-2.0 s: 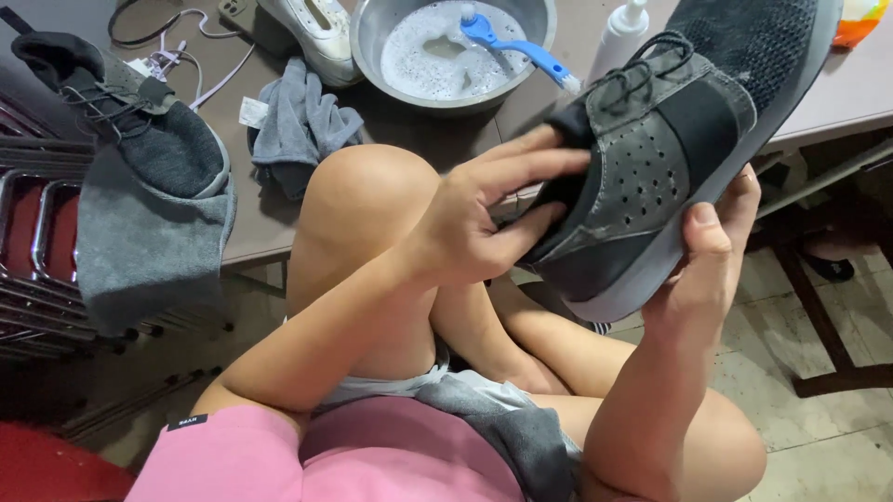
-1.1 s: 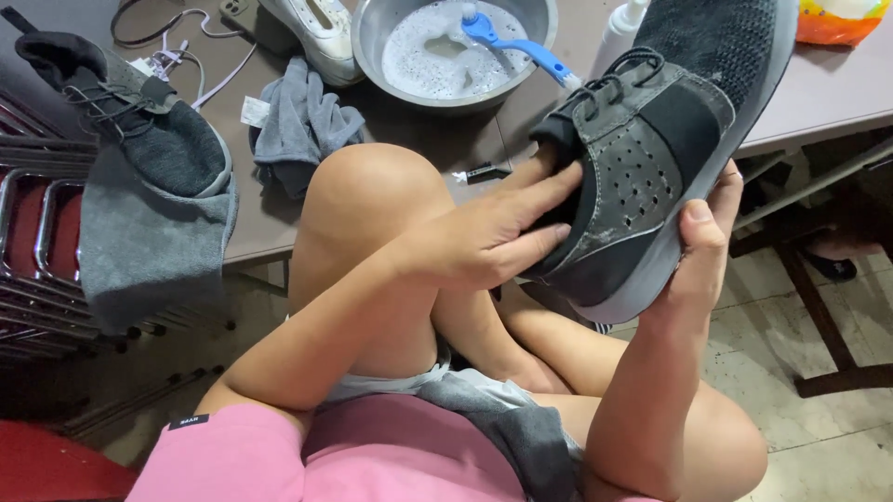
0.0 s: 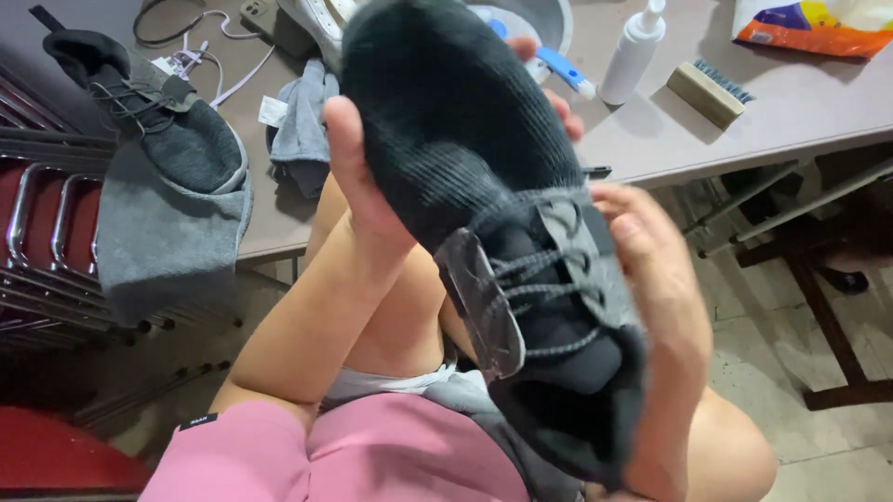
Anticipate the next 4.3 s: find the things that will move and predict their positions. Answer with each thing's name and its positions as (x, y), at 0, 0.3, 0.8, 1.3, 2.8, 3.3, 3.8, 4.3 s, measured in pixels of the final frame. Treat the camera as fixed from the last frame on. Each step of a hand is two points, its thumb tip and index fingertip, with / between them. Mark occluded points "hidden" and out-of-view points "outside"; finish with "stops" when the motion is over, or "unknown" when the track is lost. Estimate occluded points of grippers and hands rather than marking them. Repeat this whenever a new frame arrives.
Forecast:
black and gray sneaker: (502, 230) (492, 297) (490, 322) (491, 341) (473, 294) (475, 297) (463, 301) (451, 300)
thin metal pick: hidden hidden (633, 248) (649, 274) (660, 271) (652, 272) (615, 289) (609, 267)
left hand: (332, 107)/(522, 46) (484, 132)/(552, 187) (521, 181)/(569, 213) (517, 289)/(562, 278) (500, 359)/(494, 184) (507, 352)/(498, 183) (509, 370)/(489, 181) (489, 249)/(492, 193)
right hand: (614, 220)/(578, 195) (709, 217)/(652, 217) (609, 237)/(611, 218) (608, 238)/(613, 227) (613, 270)/(607, 280) (598, 275)/(588, 289) (540, 309)/(583, 260) (582, 286)/(576, 244)

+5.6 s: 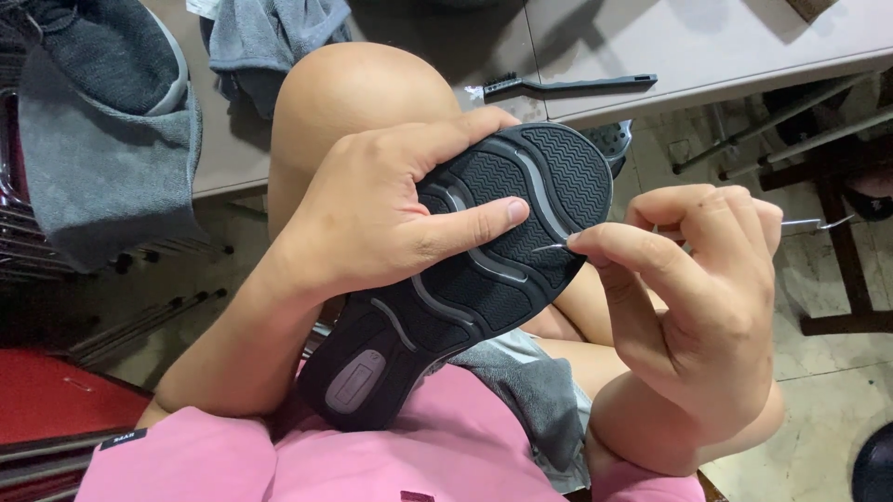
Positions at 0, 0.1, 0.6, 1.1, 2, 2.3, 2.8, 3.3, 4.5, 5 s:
black and gray sneaker: (460, 272) (461, 273) (460, 273) (459, 274) (459, 273) (459, 272) (459, 272) (459, 273) (486, 253) (487, 252)
thin metal pick: (692, 236) (692, 235) (691, 234) (691, 235) (693, 235) (693, 235) (693, 235) (693, 234) (652, 274) (650, 274)
left hand: (515, 205)/(520, 126) (515, 206)/(520, 125) (513, 206)/(518, 125) (514, 209)/(520, 130) (515, 205)/(520, 126) (514, 209)/(520, 126) (514, 207)/(520, 126) (514, 207)/(517, 125) (516, 232)/(524, 161) (516, 235)/(521, 157)
right hand: (603, 231)/(580, 243) (600, 233)/(577, 241) (600, 235)/(579, 243) (603, 234)/(578, 245) (604, 230)/(578, 242) (602, 234)/(580, 242) (601, 230)/(578, 242) (601, 233)/(579, 242) (602, 263)/(569, 278) (591, 269)/(567, 282)

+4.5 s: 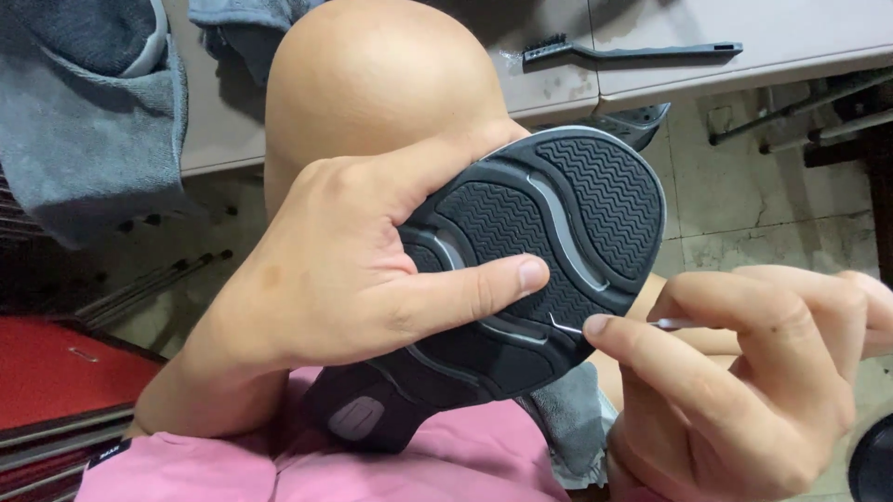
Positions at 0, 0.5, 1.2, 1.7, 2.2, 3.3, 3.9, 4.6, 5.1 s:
thin metal pick: (705, 322) (704, 326) (698, 326) (700, 328) (703, 332) (692, 329) (688, 361) (700, 346) (696, 337)
right hand: (639, 300)/(595, 315) (625, 311)/(592, 321) (670, 293)/(578, 330) (644, 331)/(579, 325) (640, 317)/(589, 334) (646, 288)/(570, 324) (672, 341)/(585, 337) (679, 328)/(594, 339) (633, 326)/(583, 335)

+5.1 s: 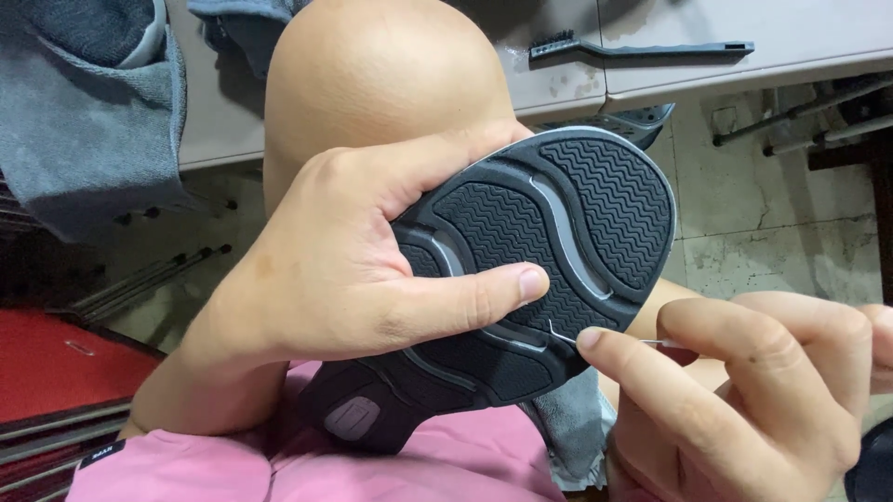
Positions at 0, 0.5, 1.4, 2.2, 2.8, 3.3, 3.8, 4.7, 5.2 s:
thin metal pick: (705, 346) (702, 345) (708, 339) (704, 339) (704, 341) (704, 336) (703, 325) (708, 328) (699, 331)
right hand: (640, 333)/(587, 340) (640, 319)/(587, 339) (649, 307)/(586, 341) (654, 317)/(578, 341) (653, 327)/(579, 334) (679, 305)/(587, 328) (689, 331)/(596, 296) (716, 307)/(600, 299) (705, 307)/(586, 304)

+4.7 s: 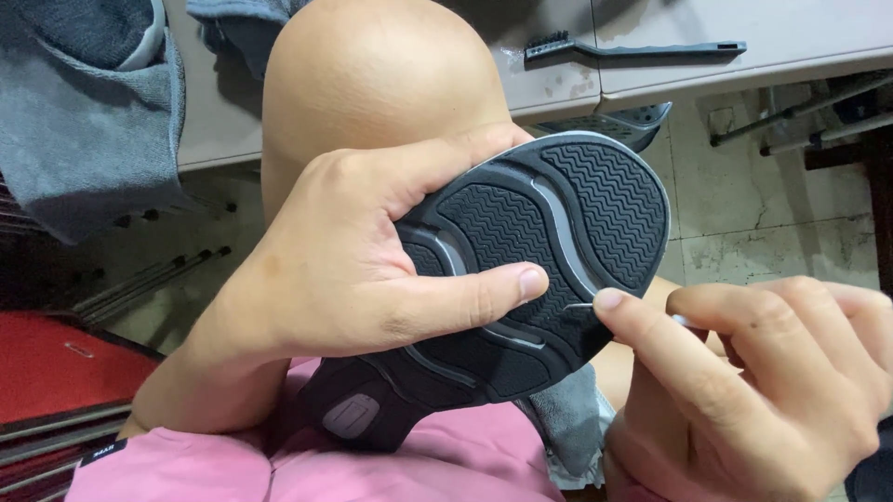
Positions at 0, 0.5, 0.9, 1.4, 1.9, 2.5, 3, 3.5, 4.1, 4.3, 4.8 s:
thin metal pick: (705, 323) (695, 326) (695, 325) (725, 304) (735, 306) (694, 327) (718, 316) (720, 313) (708, 303) (680, 305) (726, 320)
right hand: (712, 303)/(599, 295) (701, 303)/(585, 300) (693, 300)/(586, 299) (701, 279)/(585, 301) (655, 269)/(614, 298) (686, 297)/(585, 298) (685, 281)/(587, 300) (668, 281)/(586, 296) (641, 290)/(583, 291) (619, 300)/(572, 297) (659, 298)/(602, 302)

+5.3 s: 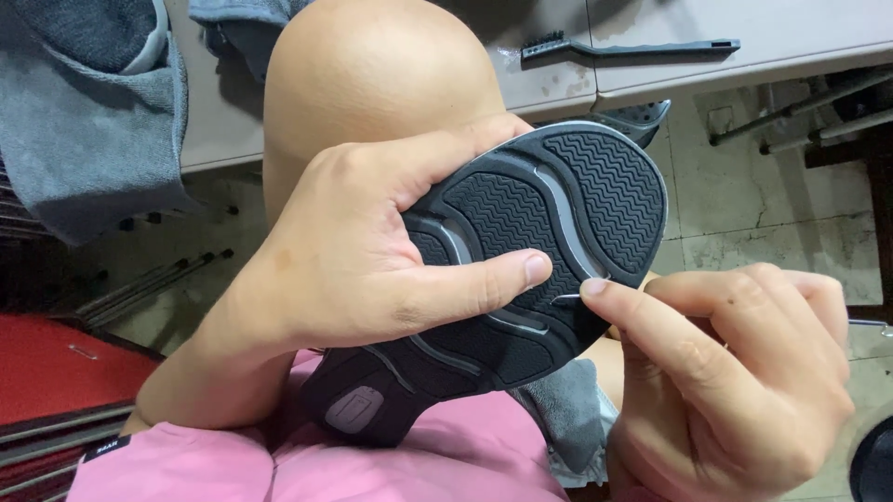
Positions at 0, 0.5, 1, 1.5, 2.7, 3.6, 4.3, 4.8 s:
black and gray sneaker: (490, 282) (488, 283) (478, 283) (475, 286) (474, 292) (488, 302) (495, 297) (512, 278)
thin metal pick: (726, 311) (721, 301) (680, 296) (694, 301) (690, 263) (688, 274) (729, 292) (745, 268)
left hand: (536, 263)/(547, 174) (535, 263)/(547, 174) (443, 165)/(546, 157) (465, 186)/(538, 148) (469, 185)/(519, 135) (486, 246)/(529, 184) (485, 253)/(530, 176) (494, 191)/(491, 133)
right hand: (665, 281)/(587, 289) (668, 275)/(579, 298) (594, 296)/(624, 287) (591, 304)/(639, 279) (621, 253)/(635, 213) (646, 274)/(609, 259) (641, 296)/(620, 300) (650, 253)/(724, 221)

